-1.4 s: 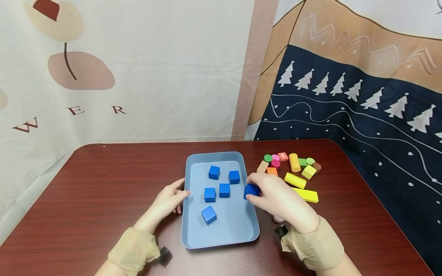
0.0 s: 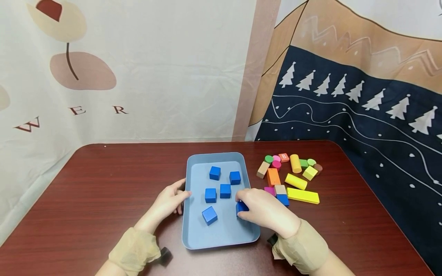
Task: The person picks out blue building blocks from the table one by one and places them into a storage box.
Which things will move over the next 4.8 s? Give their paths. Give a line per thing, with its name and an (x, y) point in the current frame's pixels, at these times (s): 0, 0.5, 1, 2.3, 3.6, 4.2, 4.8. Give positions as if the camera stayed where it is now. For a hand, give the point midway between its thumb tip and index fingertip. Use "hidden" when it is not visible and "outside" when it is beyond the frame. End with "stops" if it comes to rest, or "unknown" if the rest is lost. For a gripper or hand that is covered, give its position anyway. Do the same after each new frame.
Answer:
right hand: (231, 211) (231, 215) (231, 217) (239, 199) (272, 201) (272, 204) (272, 206)

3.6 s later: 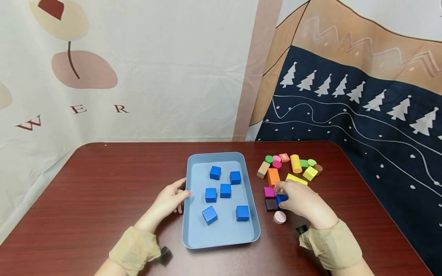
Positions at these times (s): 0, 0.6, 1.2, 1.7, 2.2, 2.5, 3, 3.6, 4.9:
blue cube block: (282, 201) (281, 202) (281, 203) (280, 202) (278, 198) (274, 197) (266, 197) (252, 202) (234, 217)
right hand: (272, 201) (272, 204) (273, 206) (272, 204) (271, 198) (267, 197) (258, 194) (244, 201) (224, 218)

